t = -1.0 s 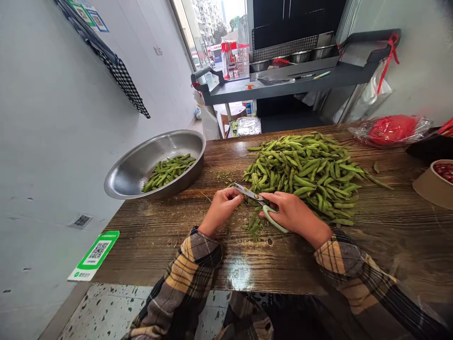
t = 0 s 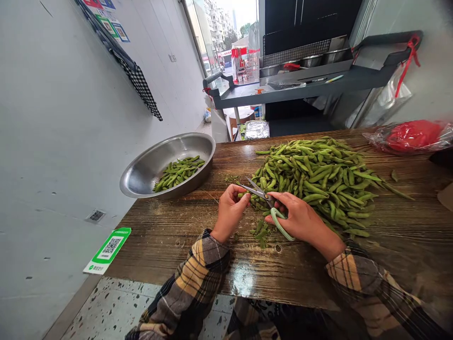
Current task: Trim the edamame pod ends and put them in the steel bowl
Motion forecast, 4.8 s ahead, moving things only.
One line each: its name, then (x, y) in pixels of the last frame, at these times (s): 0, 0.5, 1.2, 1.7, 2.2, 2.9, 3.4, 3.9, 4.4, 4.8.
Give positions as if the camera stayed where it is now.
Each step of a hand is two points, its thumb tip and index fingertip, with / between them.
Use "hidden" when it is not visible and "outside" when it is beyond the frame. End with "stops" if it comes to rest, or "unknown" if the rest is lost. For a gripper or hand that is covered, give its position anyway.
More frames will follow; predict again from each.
scissors with pale green handles: (269, 202) (269, 203) (277, 198) (276, 197) (275, 201) (270, 207) (272, 202) (272, 204) (271, 205) (285, 187)
green edamame pod: hidden (252, 198) (250, 197) (250, 182) (254, 192) (244, 198) (247, 189) (249, 190) (247, 191) (242, 195)
left hand: (251, 194)/(246, 193) (249, 191)/(246, 193) (247, 202)/(246, 202) (247, 191)/(246, 193) (247, 191)/(251, 190) (255, 199)/(256, 202) (244, 188)/(241, 189) (247, 192)/(245, 191) (245, 189)/(241, 191) (253, 198)/(251, 197)
right hand: (268, 219)/(267, 195) (268, 217)/(267, 201) (273, 206)/(273, 191) (270, 210)/(272, 192) (269, 211)/(270, 196) (269, 220)/(265, 204) (269, 214)/(269, 197) (267, 216)/(266, 198) (267, 214)/(266, 200) (279, 196)/(277, 185)

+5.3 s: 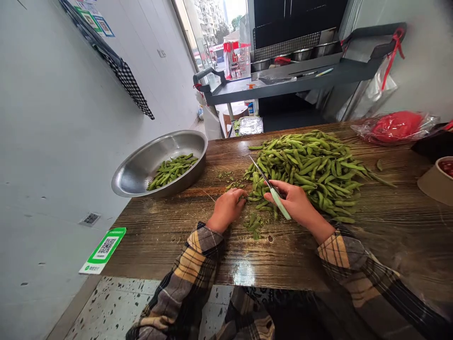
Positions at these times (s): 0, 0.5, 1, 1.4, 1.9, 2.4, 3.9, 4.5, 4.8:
scissors with pale green handles: (270, 186) (270, 185) (267, 194) (263, 201) (263, 203) (265, 197) (265, 197) (284, 175) (285, 173)
green edamame pod: (231, 190) (228, 190) (229, 190) (232, 191) (231, 192) (226, 200) (232, 203) (219, 197) hidden
green edamame pod: (252, 198) (245, 184) (245, 182) (244, 187) (238, 189) (232, 185) (241, 185) (220, 190) hidden
left hand: (244, 201)/(249, 198) (240, 188)/(241, 190) (241, 186)/(241, 188) (245, 190)/(245, 189) (245, 192)/(243, 197) (234, 184)/(231, 185) (240, 187)/(237, 187) (221, 181)/(220, 180) (172, 148)/(171, 144)
right hand: (264, 195)/(264, 183) (265, 195)/(264, 183) (260, 206)/(258, 192) (258, 212)/(257, 196) (260, 213)/(256, 201) (260, 209)/(258, 194) (259, 207)/(259, 190) (275, 181)/(273, 174) (277, 179)/(274, 172)

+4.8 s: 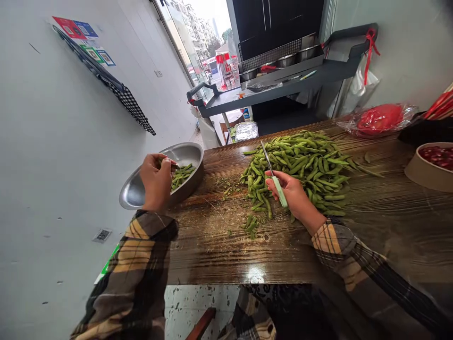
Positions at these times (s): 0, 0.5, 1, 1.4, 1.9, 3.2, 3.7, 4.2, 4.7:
scissors with pale green handles: (273, 175) (278, 170) (272, 177) (267, 182) (263, 192) (258, 199) (258, 196) (259, 195) (263, 190)
green edamame pod: hidden hidden hidden (237, 181) (235, 183) (235, 191) (228, 187) (234, 187) (227, 191)
left hand: (170, 162)/(168, 159) (252, 180)/(253, 179) (253, 191)/(252, 192) (240, 186)/(243, 180) (234, 187)/(240, 185) (242, 193)/(245, 193) (231, 187)/(231, 184) (234, 188)/(236, 186) (234, 192)/(234, 193)

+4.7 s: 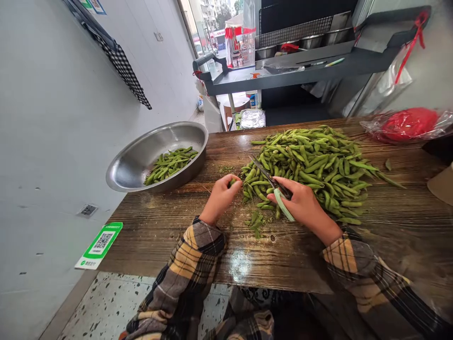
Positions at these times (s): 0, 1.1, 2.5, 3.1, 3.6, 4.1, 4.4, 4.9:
scissors with pale green handles: (275, 186) (267, 196) (268, 193) (266, 195) (273, 188) (270, 187) stops
left hand: (241, 185)/(240, 186) (247, 183)/(244, 187) (243, 181)/(240, 182) (251, 186)/(246, 186) (239, 180)/(238, 183) (248, 192)/(249, 192) (249, 191)/(249, 190) (246, 191)/(245, 189)
right hand: (269, 195)/(271, 179) (263, 207)/(262, 188) (266, 204)/(263, 187) (263, 206)/(262, 190) (268, 197)/(269, 181) stops

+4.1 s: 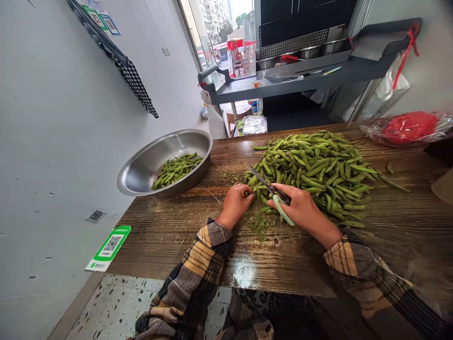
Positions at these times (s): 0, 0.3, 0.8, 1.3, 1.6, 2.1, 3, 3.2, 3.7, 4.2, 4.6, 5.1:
scissors with pale green handles: (273, 191) (273, 192) (272, 192) (274, 194) (273, 197) (269, 201) (269, 197) (267, 199) (266, 199) (263, 196) (265, 193) (271, 185)
green edamame pod: (251, 193) (249, 193) (247, 189) (251, 188) (246, 186) (245, 191) (241, 185) (243, 188) (240, 189) (236, 187) hidden hidden
left hand: (251, 196)/(252, 195) (253, 194)/(252, 194) (249, 195)/(249, 192) (252, 188)/(256, 186) (251, 187)/(249, 191) (257, 193)/(252, 194) (246, 185)/(242, 186) (250, 187)/(245, 189) (249, 188)/(244, 190) (240, 182)/(237, 183) (176, 145)/(174, 145) (248, 183)/(249, 178)
right hand: (269, 202)/(269, 186) (269, 202)/(269, 186) (269, 202)/(269, 186) (270, 203)/(269, 187) (269, 206)/(267, 189) (267, 213)/(263, 193) (267, 210)/(265, 191) (266, 212)/(263, 192) (263, 212)/(262, 195) (261, 207)/(258, 194) (262, 202)/(261, 187) (268, 193)/(267, 179)

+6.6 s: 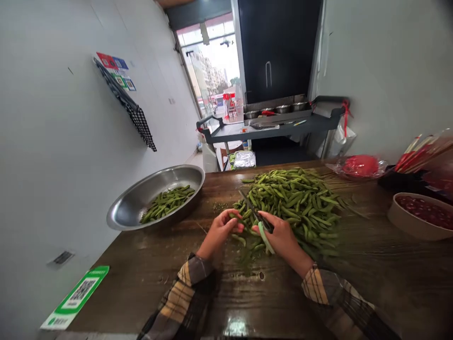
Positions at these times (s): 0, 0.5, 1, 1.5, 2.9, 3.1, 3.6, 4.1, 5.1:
scissors with pale green handles: (259, 218) (259, 224) (256, 231) (254, 233) (257, 227) (258, 230) (261, 222) (260, 225) (254, 233)
green edamame pod: (239, 239) (239, 239) (239, 239) (239, 239) (239, 239) (239, 239) (242, 242) (234, 224) (231, 224)
left hand: (240, 219)/(239, 216) (238, 219)/(240, 220) (244, 224)/(244, 228) (241, 225)/(239, 233) (232, 218)/(231, 217) (227, 215)/(226, 214) (244, 241)/(245, 239) (239, 225)/(237, 225) (241, 224)/(240, 228)
right hand: (255, 228)/(255, 214) (255, 235)/(254, 218) (252, 247)/(250, 224) (252, 245)/(249, 228) (253, 239)/(253, 222) (253, 239)/(251, 225) (257, 232)/(257, 218) (256, 235)/(256, 220) (252, 245)/(250, 228)

